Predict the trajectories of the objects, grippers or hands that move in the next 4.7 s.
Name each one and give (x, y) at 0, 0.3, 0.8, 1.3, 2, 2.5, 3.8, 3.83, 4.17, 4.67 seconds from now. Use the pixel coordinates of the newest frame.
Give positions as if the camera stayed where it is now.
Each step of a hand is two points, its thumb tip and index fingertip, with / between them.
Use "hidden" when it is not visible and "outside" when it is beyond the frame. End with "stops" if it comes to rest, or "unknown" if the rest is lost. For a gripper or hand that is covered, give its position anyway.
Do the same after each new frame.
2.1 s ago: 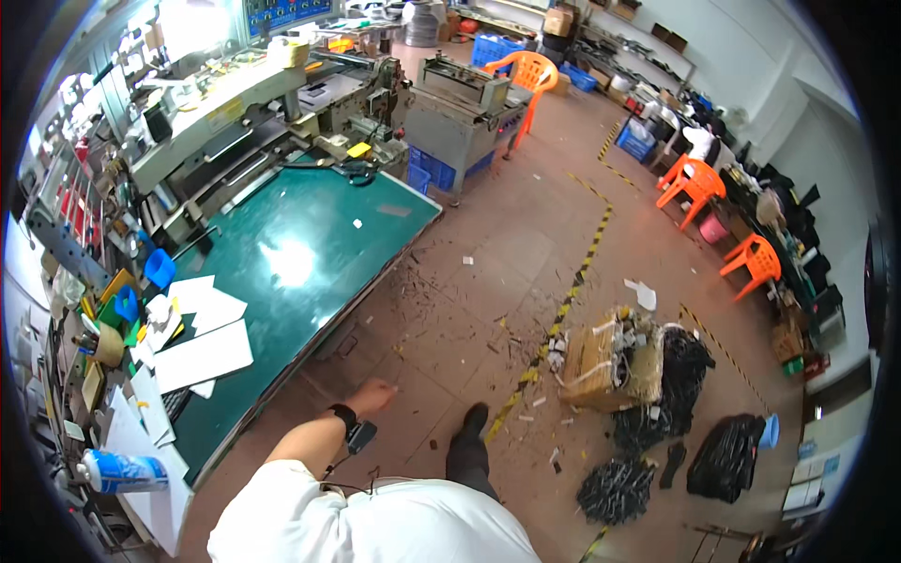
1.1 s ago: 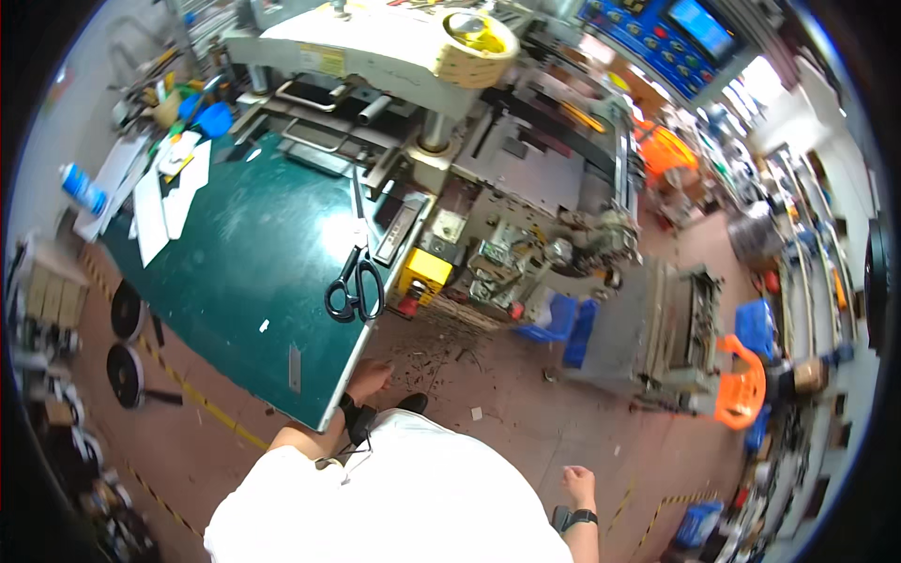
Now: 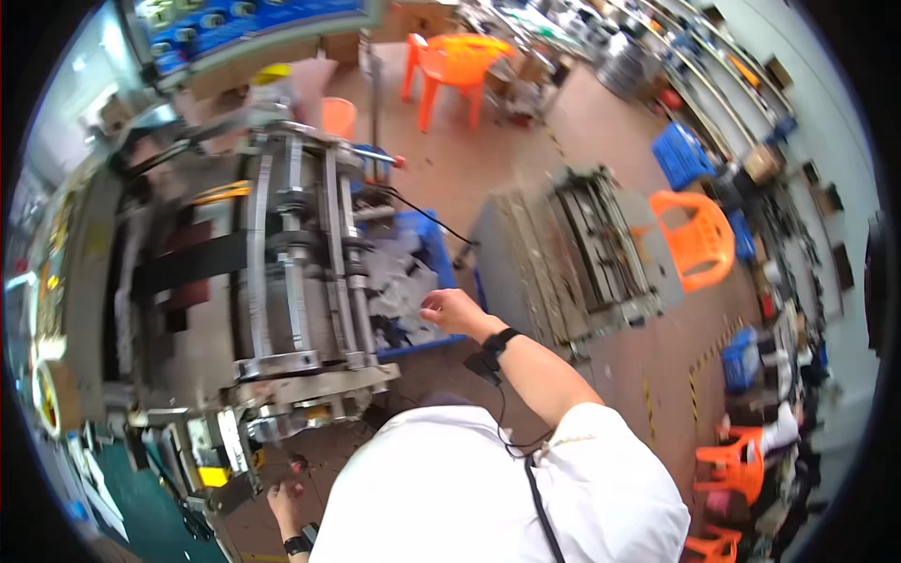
black tweezers: hidden hidden hidden (521, 176) (248, 151) (219, 183) (236, 263) stops
left hand: (283, 478)/(291, 484) (293, 486)/(298, 494) (279, 514)/(285, 515) (255, 477)/(255, 476) (267, 489)/(265, 479) (255, 496)/(258, 490) (230, 324)/(206, 281) (230, 324)/(206, 281) unknown
right hand: (428, 312)/(430, 308) (499, 323)/(503, 322) (569, 286)/(570, 284) (515, 181)/(514, 174) (242, 165)/(234, 144) (217, 192)/(208, 181) (244, 260)/(241, 253) stops

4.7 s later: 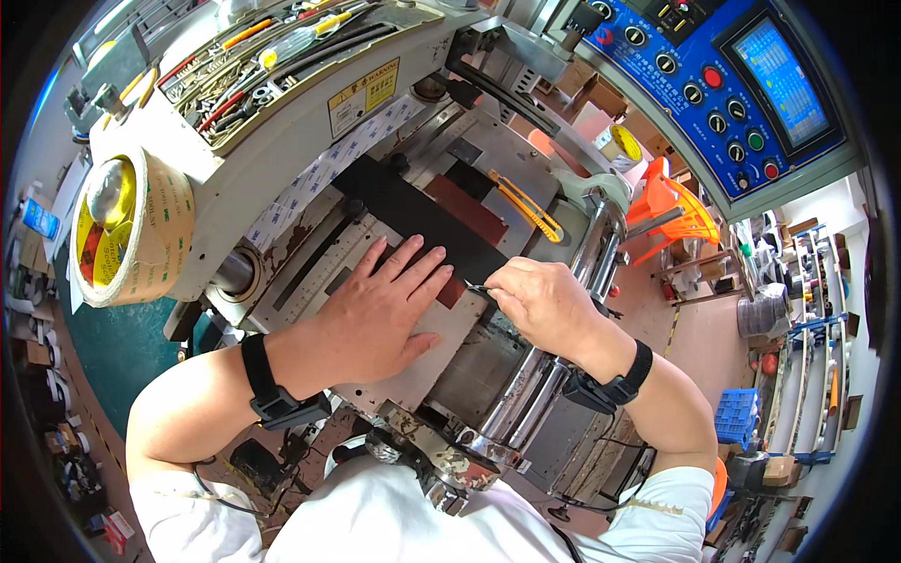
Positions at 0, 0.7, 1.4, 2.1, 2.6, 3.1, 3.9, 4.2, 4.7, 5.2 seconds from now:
black tweezers: (480, 287) (475, 284) (477, 265) (537, 261) (531, 264) stops
thin black waste trim strip: hidden hidden (459, 271) (440, 261) (433, 256) (436, 259) (436, 251) (438, 241) (435, 238) (441, 217)
right hand: (497, 293)/(496, 287) (488, 285)/(486, 279) (493, 271)/(490, 263) (536, 269)/(537, 253) (533, 274)/(533, 257) stops

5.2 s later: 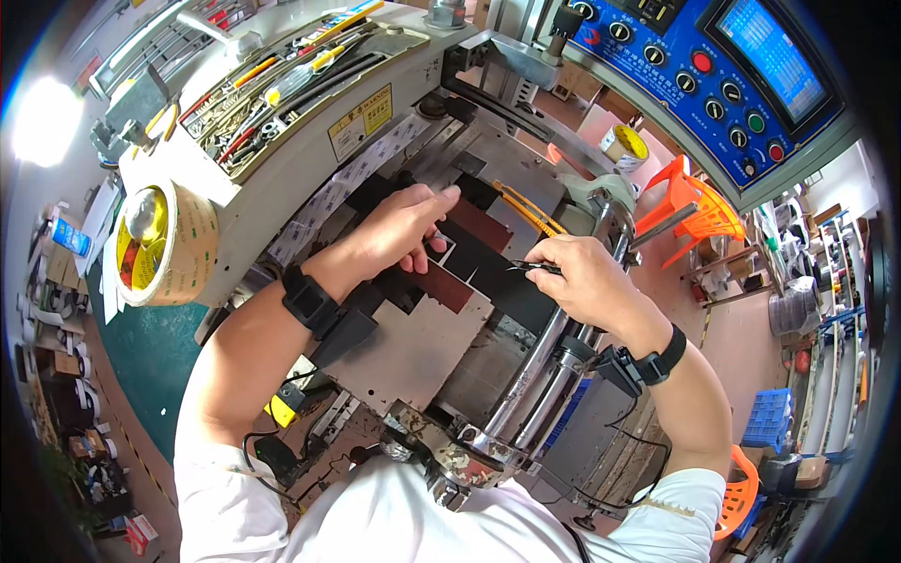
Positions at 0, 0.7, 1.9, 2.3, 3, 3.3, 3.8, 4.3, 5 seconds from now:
black tweezers: (535, 266) (535, 266) (497, 267) (501, 264) (504, 255) (522, 258) stops
thin black waste trim strip: (448, 228) (461, 203) (453, 213) (456, 212) (455, 212) (461, 229) hidden hidden hidden
left hand: (448, 200)/(438, 225) (448, 229)/(443, 222) (441, 262)/(438, 224) (442, 261)/(439, 223) (440, 264)/(438, 223) (444, 270)/(441, 230) (476, 340)/(490, 290) (487, 340)/(493, 278) (481, 348)/(494, 279)
right hand: (534, 277)/(534, 260) (535, 277)/(535, 260) (512, 277)/(512, 268) (513, 274)/(514, 266) (516, 264)/(518, 258) (534, 267)/(536, 262) (532, 275)/(534, 268) stops

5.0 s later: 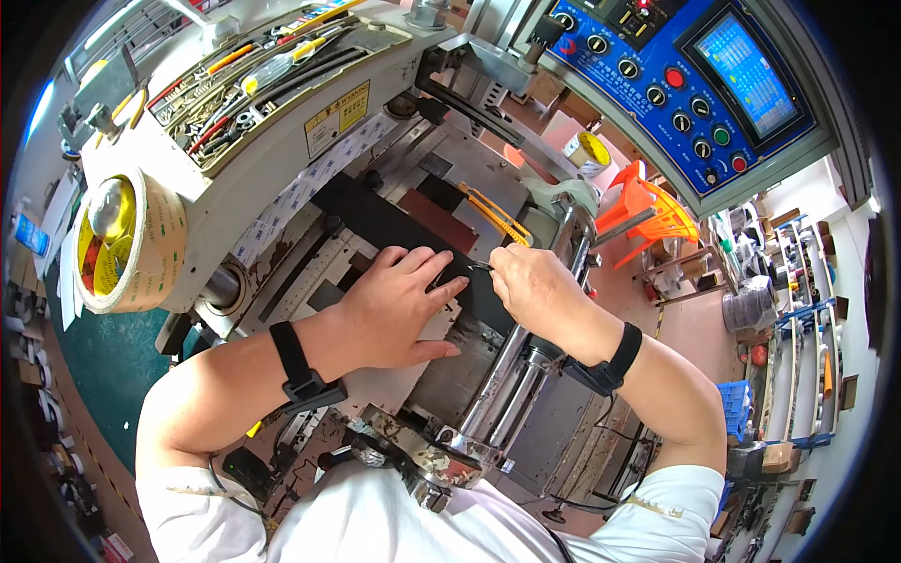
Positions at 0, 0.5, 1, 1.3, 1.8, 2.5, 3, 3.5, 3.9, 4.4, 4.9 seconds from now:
black tweezers: (483, 265) (477, 250) (487, 256) (486, 260) (485, 253) (559, 267) (631, 354) hidden hidden hidden hidden
thin black waste trim strip: hidden hidden (473, 253) (472, 256) (472, 250) (442, 247) (413, 229) (391, 240) (377, 260) (312, 234) (392, 255)
left hand: (449, 349)/(461, 281) (447, 351)/(459, 282) (456, 257)/(456, 247) (444, 257)/(452, 247) (444, 250)/(449, 241) (415, 247)/(427, 247) (377, 238)/(393, 229) (358, 257)/(375, 249) (330, 264)/(353, 251) (272, 232)/(293, 216) (352, 286)/(372, 241)
right hand: (497, 274)/(504, 271) (489, 260)/(498, 259) (496, 263)/(502, 259) (498, 266)/(503, 264) (494, 262)/(502, 259) (558, 275)/(559, 265) (632, 345)/(626, 341) (606, 415)/(601, 415) (591, 449)/(592, 449) (587, 457)/(588, 458) (589, 466)/(588, 468)

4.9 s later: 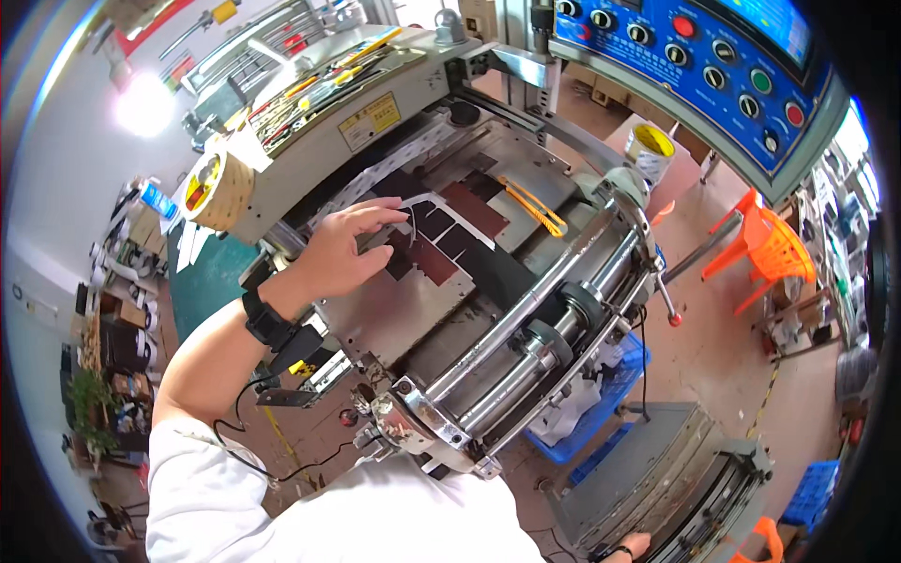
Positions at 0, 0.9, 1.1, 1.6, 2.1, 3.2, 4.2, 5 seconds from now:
thin black waste trim strip: (410, 225) (385, 229) (397, 220) (423, 204) (407, 205) (378, 224) (360, 235) (338, 238)
left hand: (381, 250)/(404, 217) (196, 343)/(211, 379) (293, 389)/(299, 412) (330, 383)/(330, 383) (314, 375)/(319, 369) (315, 373)/(319, 369) (309, 368)/(317, 369) (306, 370)/(316, 369)
right hand: (643, 531)/(642, 534) (586, 351)/(592, 280) (413, 255)/(407, 208) (443, 214)/(449, 207) (414, 211)/(420, 202) (371, 258)/(373, 245) (341, 292)/(347, 277) (323, 296)/(322, 286)

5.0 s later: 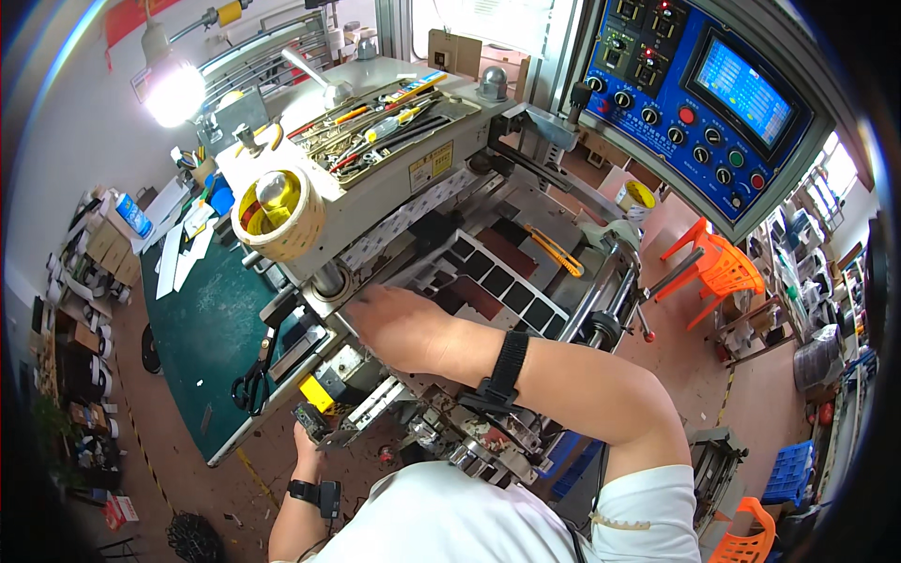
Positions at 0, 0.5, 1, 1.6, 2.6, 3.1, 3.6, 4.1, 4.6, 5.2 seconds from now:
thin black waste trim strip: (386, 276) (386, 278) (392, 285) (465, 296) (475, 307) (473, 332) (472, 329) (462, 328) (437, 316) (413, 314)
left hand: (311, 409)/(319, 407) (314, 408)/(318, 405) (307, 405)/(316, 403) (321, 361)/(328, 370) (460, 295)/(479, 269) (458, 304)/(470, 274) (458, 301)/(473, 272) (449, 301)/(465, 272) (421, 301)/(443, 273) (386, 301)/(411, 274)
right hand: (369, 334)/(364, 324) (367, 342)/(367, 332) (370, 341)/(370, 328) (414, 347)/(419, 335) (467, 377)/(470, 309) (528, 284)/(497, 264) (520, 280)/(482, 262) (526, 284)/(492, 264) (528, 284)/(496, 263) (511, 269)/(488, 250)

